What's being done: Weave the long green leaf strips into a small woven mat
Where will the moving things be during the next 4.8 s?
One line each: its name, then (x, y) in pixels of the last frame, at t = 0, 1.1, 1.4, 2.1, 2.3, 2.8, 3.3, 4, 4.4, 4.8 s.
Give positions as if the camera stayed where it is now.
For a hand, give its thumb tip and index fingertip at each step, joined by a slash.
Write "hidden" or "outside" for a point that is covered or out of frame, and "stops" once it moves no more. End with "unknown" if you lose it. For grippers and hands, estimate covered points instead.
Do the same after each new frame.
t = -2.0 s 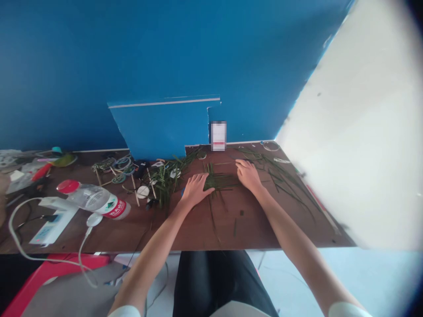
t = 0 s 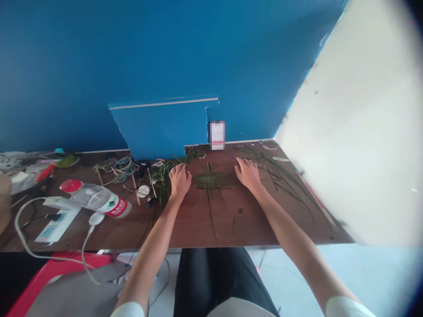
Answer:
long thin green leaf strip: (231, 166) (223, 170) (225, 169) (220, 185) stops
left hand: (188, 172)/(187, 165) (203, 176)/(204, 176) (209, 178)/(202, 164) (220, 195)/(218, 178) (219, 194)/(218, 181) (219, 192)/(217, 181) (216, 187)/(216, 179) (209, 174)/(212, 172) stops
right hand: (238, 166)/(237, 159) (226, 173)/(226, 171) (227, 171)/(228, 172) (221, 179)/(221, 184) (221, 179)/(222, 184) (220, 181)/(219, 184) (220, 181)/(219, 184) (220, 181)/(220, 184) (220, 181)/(221, 185) (219, 184)/(219, 189)

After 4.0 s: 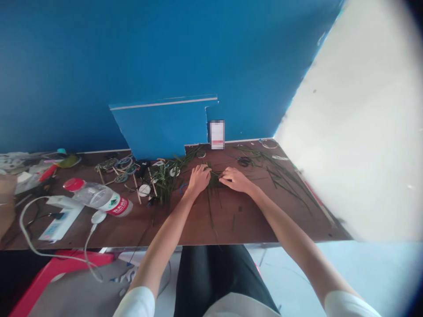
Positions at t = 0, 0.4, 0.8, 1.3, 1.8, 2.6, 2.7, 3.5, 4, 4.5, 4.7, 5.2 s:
long thin green leaf strip: (218, 184) (218, 184) (217, 185) (217, 186) (217, 186) (217, 186) (217, 186) (217, 186) (218, 185) (230, 167) (235, 165) (236, 163)
left hand: (209, 174)/(212, 171) (210, 174)/(213, 170) (211, 175)/(214, 170) (213, 177)/(214, 170) (213, 178)/(213, 170) (212, 175)/(213, 170) (212, 175)/(214, 171) (212, 176)/(213, 171) (212, 175)/(214, 170) (211, 174)/(213, 172) (213, 180)/(217, 180) (218, 187)/(219, 187)
right hand: (220, 180)/(220, 184) (220, 180)/(220, 184) (219, 183)/(218, 188) (219, 187)/(218, 190) (218, 189)/(218, 192) (219, 180)/(218, 181) (219, 181)/(217, 182) (218, 180)/(216, 181) (218, 179)/(217, 180) (229, 166)/(225, 171) (234, 162)/(228, 170) (229, 166)/(226, 164)

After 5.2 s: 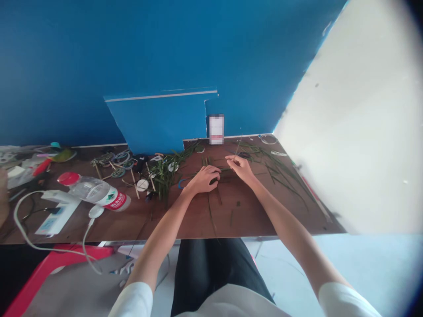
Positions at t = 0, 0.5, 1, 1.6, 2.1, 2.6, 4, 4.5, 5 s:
long thin green leaf strip: (235, 158) (235, 157) (234, 157) (231, 159) (232, 158) (227, 163) (222, 171) stops
left hand: (217, 182)/(218, 182) (222, 183)/(221, 184) (222, 181)/(221, 183) (222, 181)/(221, 181) (210, 175)/(215, 177) (213, 176)/(216, 177) (215, 179)/(218, 180) stops
right hand: (228, 161)/(225, 159) (228, 163)/(228, 154) (228, 164)/(227, 156) (223, 169)/(224, 167) (230, 159)/(228, 164) (226, 163)/(224, 168) (222, 171)/(224, 173) (221, 175)/(222, 175) (221, 180)/(222, 180)

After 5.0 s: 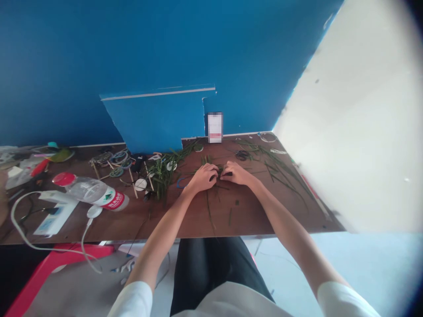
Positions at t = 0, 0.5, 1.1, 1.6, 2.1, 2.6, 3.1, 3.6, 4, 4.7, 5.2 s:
left hand: (215, 177)/(218, 179) (218, 175)/(218, 177) (217, 174)/(217, 174) (215, 173)/(216, 174) (216, 173)/(217, 173) (213, 174)/(215, 174) (215, 171)/(215, 175) (207, 173)/(212, 172) (212, 170)/(209, 175) (210, 164)/(215, 168) (209, 164)/(214, 165)
right hand: (219, 179)/(221, 179) (220, 178)/(222, 179) (224, 166)/(225, 173) (223, 170)/(225, 177) (223, 170)/(225, 176) (224, 168)/(225, 173) (226, 164)/(227, 169) (230, 160)/(228, 166) (235, 157)/(231, 163) (236, 155)/(228, 151) (233, 157)/(226, 160)

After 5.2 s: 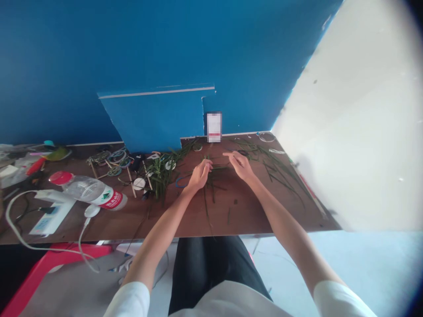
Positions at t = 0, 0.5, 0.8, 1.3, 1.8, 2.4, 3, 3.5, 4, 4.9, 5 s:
long thin green leaf strip: (215, 166) (213, 168) (213, 170) (213, 172) (214, 175) (217, 171) stops
left hand: (208, 163)/(212, 165) (217, 172)/(215, 165) (221, 178)/(218, 161) (220, 175)/(213, 157) (219, 174)/(214, 157) (221, 180)/(218, 168) (218, 179)/(220, 178) (215, 188)/(219, 178) (218, 183)/(218, 177) (213, 173)/(214, 174) (213, 173)/(214, 174)
right hand: (232, 157)/(225, 160) (222, 164)/(219, 160) (222, 166)/(215, 162) (222, 169)/(219, 170) (216, 179)/(214, 170) (235, 159)/(232, 163) (254, 148)/(252, 146) (229, 170)/(227, 166) (228, 171)/(224, 170) (229, 173)/(217, 171) (229, 173)/(216, 171)

